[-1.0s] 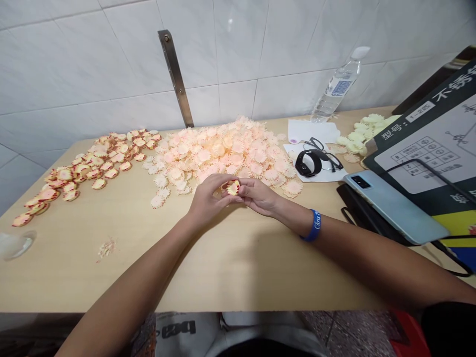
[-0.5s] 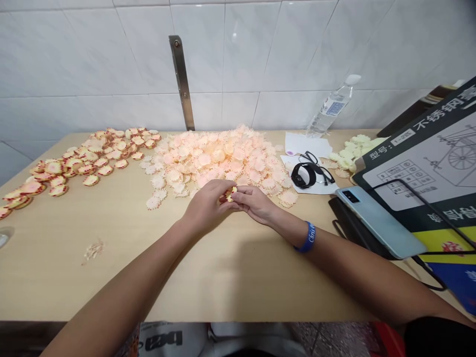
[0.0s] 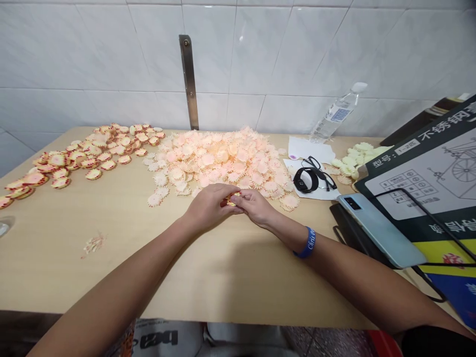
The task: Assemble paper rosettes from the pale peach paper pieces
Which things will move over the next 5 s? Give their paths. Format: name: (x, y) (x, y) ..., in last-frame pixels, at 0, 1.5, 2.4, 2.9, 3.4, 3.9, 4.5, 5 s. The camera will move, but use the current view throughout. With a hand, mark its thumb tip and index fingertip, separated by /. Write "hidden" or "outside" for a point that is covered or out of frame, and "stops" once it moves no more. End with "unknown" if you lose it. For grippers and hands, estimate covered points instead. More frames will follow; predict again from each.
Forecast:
right hand: (230, 197)/(231, 206) (231, 199)/(230, 205) (235, 200)/(227, 194) (232, 198)/(231, 201) (231, 199)/(234, 208) (237, 196)/(228, 196) (243, 197)/(229, 198) (232, 198)/(229, 203)

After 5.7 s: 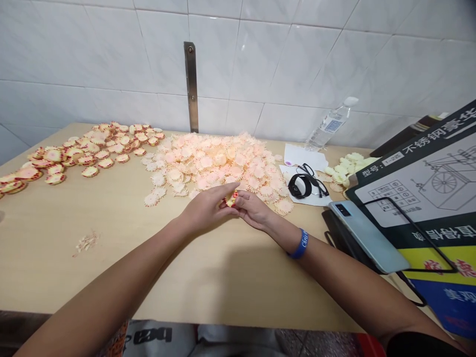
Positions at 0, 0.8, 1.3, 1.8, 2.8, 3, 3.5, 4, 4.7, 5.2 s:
red-edged stack of paper petals: (231, 198) (231, 198) (229, 206) (229, 198) (228, 197) (230, 201) (230, 200) (231, 199) (226, 205) (223, 193)
left hand: (237, 211)/(239, 188) (238, 212)/(238, 186) (236, 211)/(241, 195) (235, 208)/(236, 193) (233, 206)/(235, 191) (237, 212)/(239, 193) (236, 208)/(237, 195) (233, 204)/(233, 192) (238, 213)/(241, 197) (227, 199)/(228, 190)
right hand: (233, 199)/(228, 202) (234, 199)/(227, 202) (230, 202)/(224, 205) (232, 199)/(226, 204) (233, 199)/(229, 207) (228, 201)/(231, 214) (230, 199)/(229, 210) (233, 201)/(229, 207) (226, 202)/(229, 215) (230, 197)/(226, 194)

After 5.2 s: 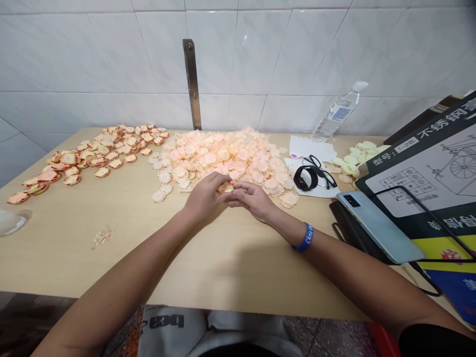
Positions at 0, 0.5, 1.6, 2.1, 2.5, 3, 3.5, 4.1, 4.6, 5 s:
red-edged stack of paper petals: (227, 187) (231, 194) (231, 193) (233, 193) (230, 192) (231, 198) (230, 192) (232, 195) (231, 186) (228, 193)
left hand: (232, 193)/(232, 184) (235, 188)/(229, 195) (234, 179)/(229, 183) (234, 180)/(236, 189) (234, 185)/(230, 187) (234, 187)/(231, 195) (234, 182)/(227, 185) (232, 189)/(230, 193) (237, 190)/(237, 190) (235, 189)/(231, 196)
right hand: (234, 191)/(230, 188) (234, 188)/(236, 194) (236, 186)/(236, 204) (237, 193)/(233, 205) (232, 190)/(234, 203) (231, 200)/(236, 211) (232, 190)/(237, 195) (237, 195)/(238, 193) (234, 188)/(237, 190) (231, 192)/(234, 191)

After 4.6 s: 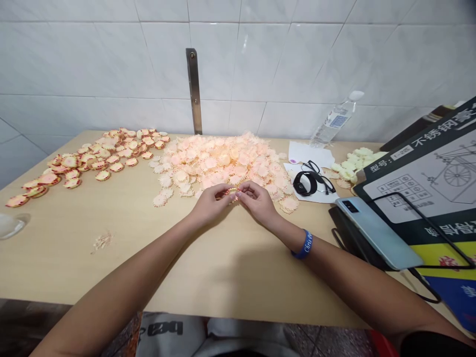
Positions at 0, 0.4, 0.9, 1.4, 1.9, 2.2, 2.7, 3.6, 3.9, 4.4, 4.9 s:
red-edged stack of paper petals: (232, 191) (229, 198) (232, 198) (230, 196) (230, 195) (229, 194) (232, 194) (228, 192) (202, 177) (223, 185) (230, 195)
pale peach paper piece: hidden hidden hidden hidden hidden hidden hidden (228, 204) (223, 229) (239, 195) hidden
left hand: (238, 195)/(238, 195) (236, 194)/(232, 201) (238, 192)/(236, 201) (240, 195)/(234, 202) (238, 190)/(231, 200) (238, 192)/(234, 198) (237, 190)/(236, 189) (230, 188)/(234, 192) (202, 176)/(209, 175) (222, 177)/(224, 170) (235, 199)/(240, 195)
right hand: (235, 193)/(238, 195) (232, 197)/(234, 196) (235, 193)/(237, 196) (236, 191)/(233, 192) (239, 191)/(236, 192) (234, 197)/(228, 194) (235, 196)/(230, 196) (240, 206)/(228, 209) (234, 225)/(225, 228) (242, 190)/(236, 186) (234, 196)/(239, 206)

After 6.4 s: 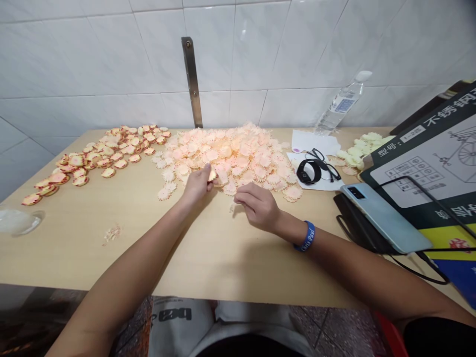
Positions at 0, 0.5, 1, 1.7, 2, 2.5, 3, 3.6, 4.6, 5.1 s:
red-edged stack of paper petals: (212, 176) (223, 181) (226, 184) (229, 187) (230, 188) (236, 189) (238, 192) (232, 189) (233, 191) (238, 193)
pale peach paper piece: (235, 207) (238, 185) hidden hidden hidden hidden hidden hidden hidden hidden
left hand: (214, 160)/(216, 181) (228, 177)/(225, 181) (237, 189)/(231, 182) (240, 197)/(232, 192) (236, 180)/(232, 181) (239, 186)/(242, 188) (241, 188)/(239, 193) (234, 186)/(230, 193) (232, 191)/(236, 186) (240, 192)/(241, 195)
right hand: (239, 199)/(232, 204) (245, 178)/(239, 172) (234, 189)/(232, 184) (239, 189)/(237, 192) (241, 187)/(238, 192) (245, 183)/(238, 190) (245, 185)/(233, 189) (239, 188)/(233, 187) (242, 186)/(237, 193) (241, 185)/(237, 189)

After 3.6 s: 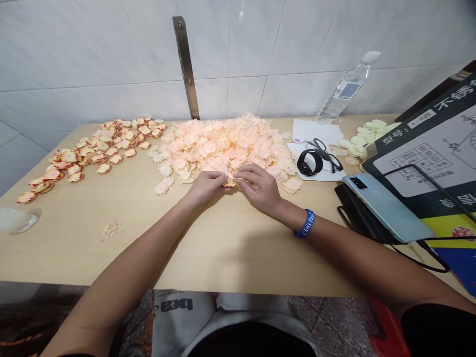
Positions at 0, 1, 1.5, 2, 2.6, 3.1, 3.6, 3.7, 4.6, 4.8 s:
red-edged stack of paper petals: (230, 182) (231, 184) (236, 186) (234, 185) (230, 181) (223, 176) (221, 172) (220, 171) (223, 178) (224, 179)
left hand: (232, 179)/(228, 186) (230, 184)/(234, 179) (238, 185)/(239, 188) (238, 182)/(235, 186) (236, 179)/(230, 181) (229, 168)/(226, 171) (228, 172)/(226, 167) (226, 172)/(226, 167) (234, 179)/(229, 184) (235, 182)/(229, 185)
right hand: (237, 181)/(231, 180) (240, 179)/(235, 186) (239, 177)/(235, 182) (237, 178)/(235, 178) (236, 177)/(240, 186) (239, 175)/(243, 185) (237, 172)/(241, 179) (237, 174)/(241, 181) (235, 175)/(236, 184) (233, 179)/(235, 184)

